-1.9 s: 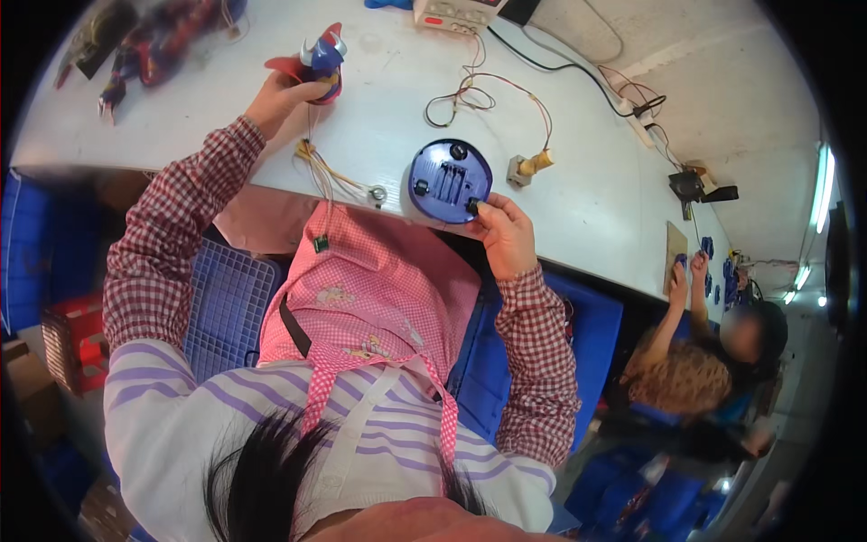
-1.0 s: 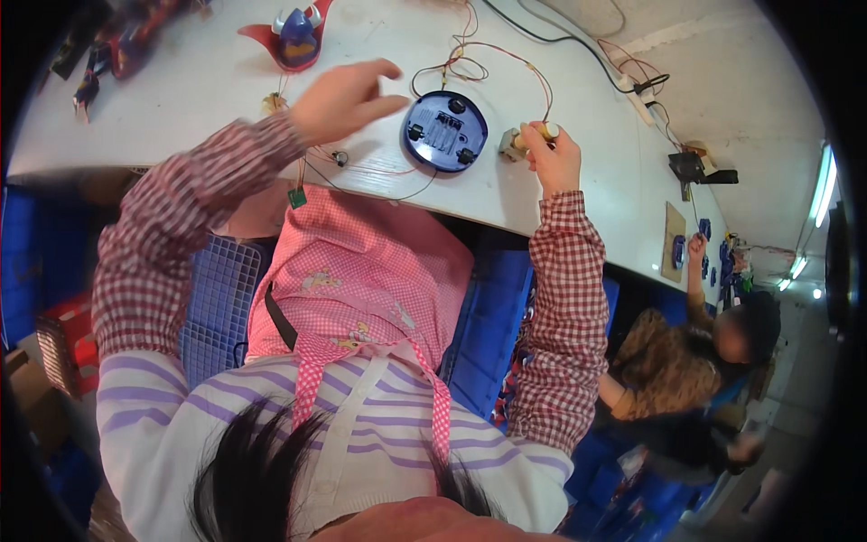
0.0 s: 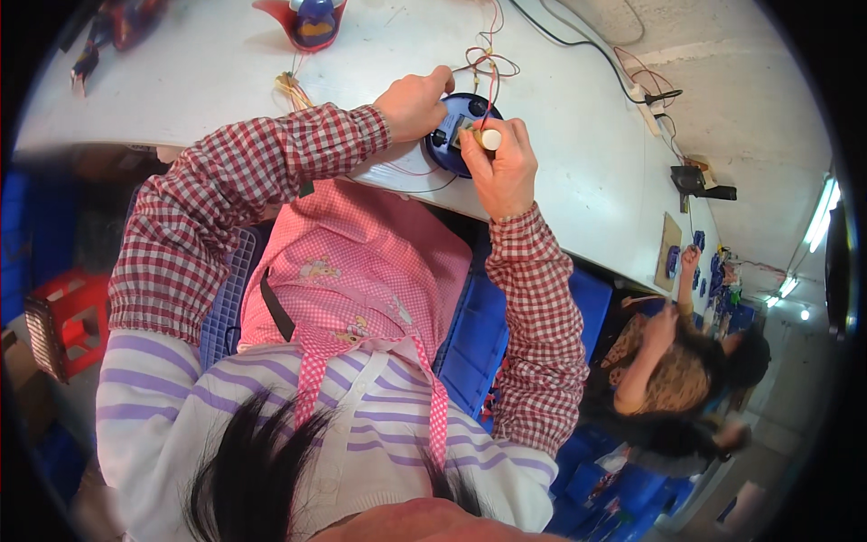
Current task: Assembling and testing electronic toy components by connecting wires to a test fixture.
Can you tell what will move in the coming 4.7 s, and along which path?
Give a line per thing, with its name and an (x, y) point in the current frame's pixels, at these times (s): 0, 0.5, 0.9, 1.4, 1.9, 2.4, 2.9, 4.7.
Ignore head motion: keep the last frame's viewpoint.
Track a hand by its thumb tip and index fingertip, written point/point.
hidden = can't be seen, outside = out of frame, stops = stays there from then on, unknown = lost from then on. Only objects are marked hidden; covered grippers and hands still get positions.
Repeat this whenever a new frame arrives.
wire harness with small circuit boards and speaker: (293, 92) (293, 92) (293, 92) (329, 112) stops
wired test probe with yellow handle: (478, 135) (483, 111) stops
left hand: (440, 106)/(443, 88) (351, 53)/(354, 48) (300, 198)/(302, 187) (311, 166)/(329, 169) (314, 170)/(318, 163) (313, 173)/(324, 169) (301, 184)/(301, 165) (265, 122)/(272, 92)
right hand: (462, 137)/(479, 128) (477, 148)/(495, 135) (380, 127)/(370, 112) (328, 182)/(324, 158) (348, 167)/(344, 146) (381, 147)/(381, 119) (366, 145)/(371, 129) (373, 120)/(386, 110)

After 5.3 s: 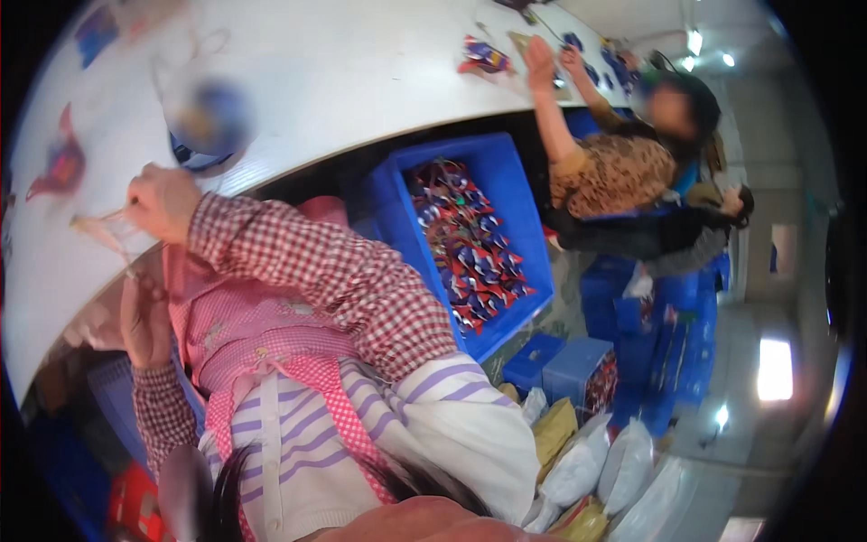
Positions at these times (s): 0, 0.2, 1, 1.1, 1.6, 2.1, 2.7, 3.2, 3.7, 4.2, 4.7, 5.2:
purple horned toy head with red collar: (62, 163) (62, 163) (62, 163) (62, 163) (62, 163) (62, 163) (62, 163) (62, 163) (62, 163) (62, 163) (81, 147) (85, 135)
round blue toy base with wheels: (209, 127) (209, 127) (209, 127) (209, 127) (209, 127) (209, 127) (209, 127) (168, 137) (200, 106) (195, 126) stops
wire harness with small circuit boards and speaker: (108, 233) (107, 233) (79, 241) (80, 237) (82, 233) (83, 236) (82, 236) (76, 227) (76, 227) (76, 227) (76, 227) (102, 229)
wired test probe with yellow handle: (188, 119) (188, 119) (188, 119) (188, 119) (188, 119) (188, 119) (188, 119) (172, 118) (236, 84) (288, 64) (269, 66) (269, 66)
left hand: (130, 281)/(139, 266) (140, 278)/(145, 266) (137, 254)/(145, 260) (138, 255)/(146, 261) (140, 255)/(148, 262) (139, 257)/(149, 262) (141, 259)/(149, 263) (194, 189)/(153, 116) (187, 160)/(167, 118) (112, 240)/(87, 222) (92, 158)/(68, 168) (103, 143)/(83, 149)
right hand: (132, 214)/(139, 203) (142, 207)/(147, 196) (144, 245)/(138, 237) (144, 246)/(139, 239) (151, 244)/(144, 236) (149, 246)/(143, 238) (148, 250)/(142, 241) (168, 163)/(183, 107) (155, 159)/(156, 137) (279, 51)/(291, 46) (125, 188)/(127, 159) (95, 191)/(99, 184)

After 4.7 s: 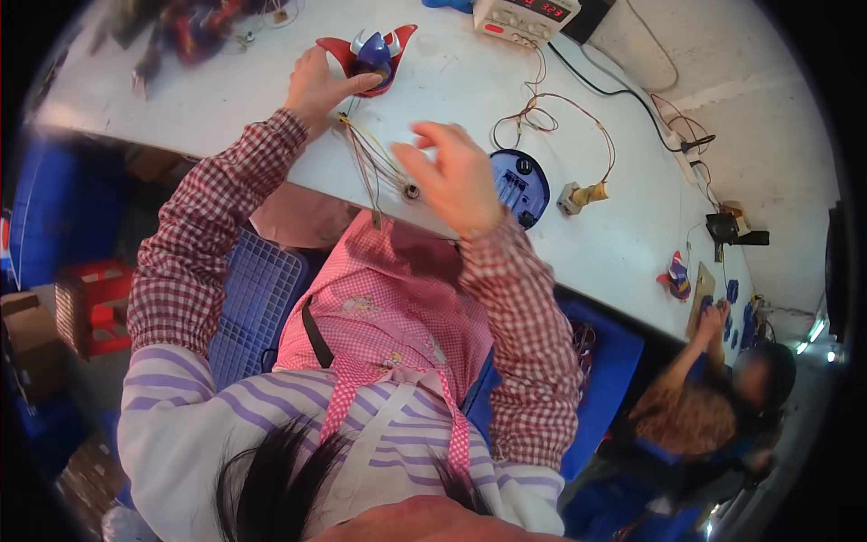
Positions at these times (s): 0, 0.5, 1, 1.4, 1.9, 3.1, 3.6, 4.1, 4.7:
purple horned toy head with red collar: (371, 62) (381, 56) (388, 70) (443, 104) (501, 176) outside outside outside outside
round blue toy base with wheels: (516, 188) (516, 188) (516, 188) (516, 188) (514, 209) (279, 19) outside hidden hidden
wire harness with small circuit boards and speaker: (374, 165) (361, 169) (400, 171) (461, 185) (466, 226) (295, 30) outside hidden hidden
left hand: (372, 82)/(337, 59) (393, 83)/(365, 62) (408, 76)/(402, 64) (450, 120)/(448, 95) (491, 195)/(492, 153) (293, 4)/outside outside (304, 17)/(282, 8) (669, 397)/(677, 416)
right hand: (403, 158)/(421, 133) (355, 113)/(361, 110) (416, 109)/(418, 111) (503, 123)/(504, 120) (537, 165)/(545, 162) (428, 165)/(433, 158) (422, 166)/(427, 163) (406, 158)/(412, 159) (400, 158)/(407, 160)

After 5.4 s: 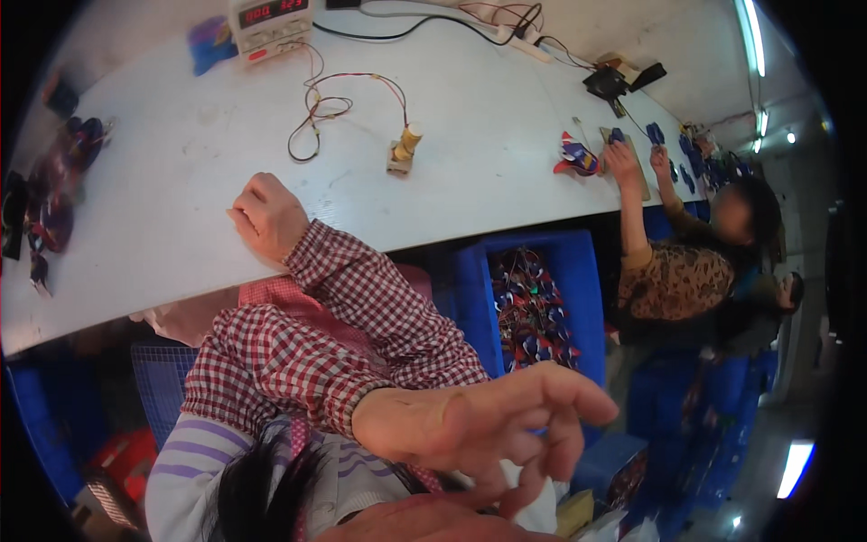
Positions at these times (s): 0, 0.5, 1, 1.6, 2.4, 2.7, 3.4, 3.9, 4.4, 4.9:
purple horned toy head with red collar: (577, 159) (577, 159) (577, 159) (577, 159) (577, 159) (577, 159) (542, 147) (506, 239) (318, 313) (159, 163)
round blue toy base with wheels: hidden (619, 156) (619, 156) (619, 156) (619, 156) (619, 156) (551, 160) (524, 236) (424, 282) (350, 195)
wire harness with small circuit boards and speaker: hidden hidden hidden hidden (558, 158) (558, 158) (526, 196) (479, 273) (334, 246) (208, 224)
left hand: (458, 422)/(596, 404) (384, 257)/(407, 262) (389, 280)/(391, 281) (381, 287)/(383, 287) (425, 280)/(427, 281) (439, 287)/(438, 289) (487, 228)/(474, 204) (502, 232)/(445, 188) (345, 291)/(297, 222) (171, 175)/(144, 146)
right hand: (235, 216)/(244, 213) (411, 261)/(421, 247) (547, 212)/(545, 209) (535, 221)/(534, 223) (577, 201)/(572, 205) (590, 143)/(590, 143) (549, 152)/(551, 151) (516, 227)/(525, 216) (464, 247)/(465, 228) (375, 188)/(380, 182)

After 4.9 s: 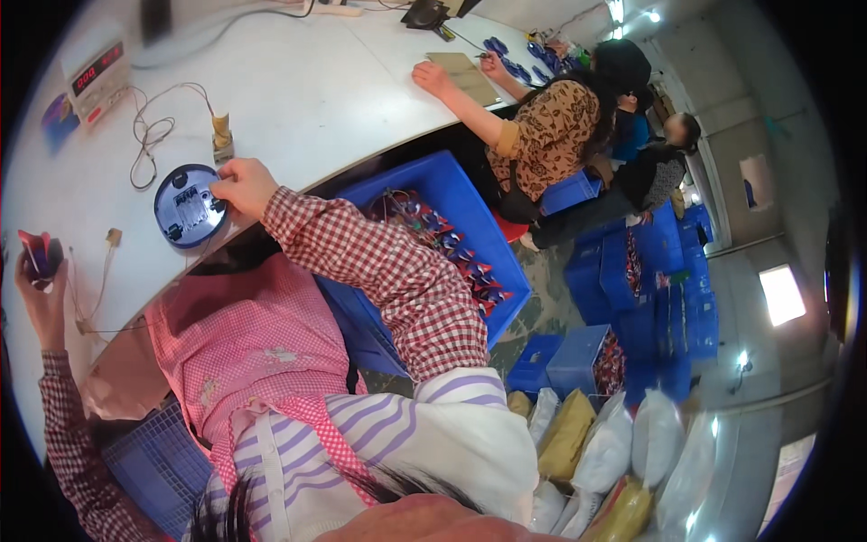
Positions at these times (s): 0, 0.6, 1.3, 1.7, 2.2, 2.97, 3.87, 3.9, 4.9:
wired test probe with yellow handle: (222, 140) (222, 140) (190, 153) (182, 177) (178, 192) (178, 195) (164, 198) stops
purple horned toy head with red collar: (42, 257) (51, 236) (59, 232) stops
round blue toy base with wheels: (191, 206) (186, 201) (184, 199) (186, 201) (180, 205) (172, 210) (165, 208) stops
wire harness with small circuit boards and speaker: (92, 291) (96, 288) (82, 292) (82, 292) (82, 292) (82, 292) (105, 276) (105, 277) (103, 289)
left hand: (55, 265)/(28, 249) (67, 244)/(33, 228) (159, 202)/(150, 193) (160, 206)/(153, 193) (156, 210)/(151, 194) (154, 207)/(147, 190) (122, 269)/(122, 257) (122, 271)/(122, 258) (79, 274)/(78, 278)
right hand: (212, 191)/(218, 184) (223, 152)/(246, 125) (181, 137)/(193, 136) (173, 187)/(180, 167) (172, 201)/(173, 183) (172, 205)/(177, 188) (145, 258)/(137, 238) (142, 261)/(134, 242) (140, 267)/(141, 263)

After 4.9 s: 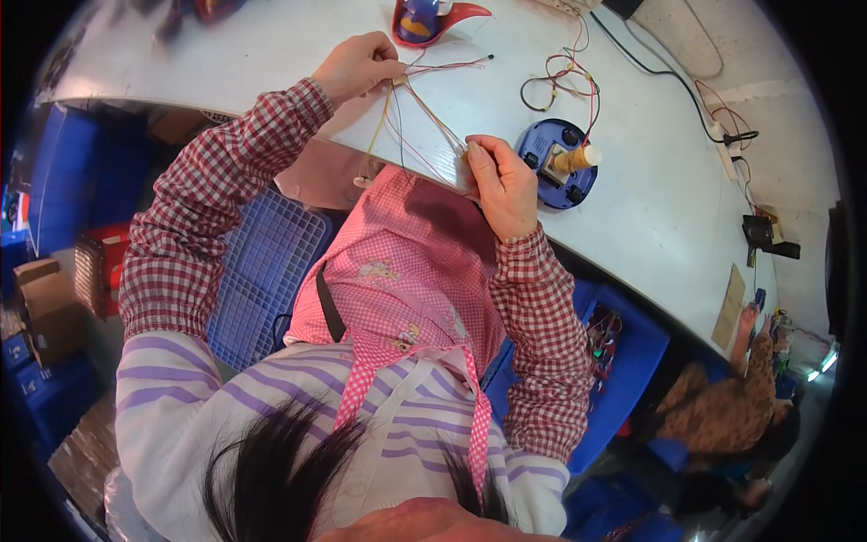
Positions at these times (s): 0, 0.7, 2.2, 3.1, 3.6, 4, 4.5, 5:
left hand: (402, 67)/(395, 67) (407, 67)/(401, 65) (380, 196)/(400, 179) (390, 141)/(394, 129) (391, 65)/(383, 63) (390, 66)/(392, 62) stops
right hand: (472, 150)/(471, 144) (473, 146)/(472, 138) (484, 147)/(472, 132) (427, 183)/(446, 160) (429, 179)/(450, 157) (426, 175)/(446, 151) stops

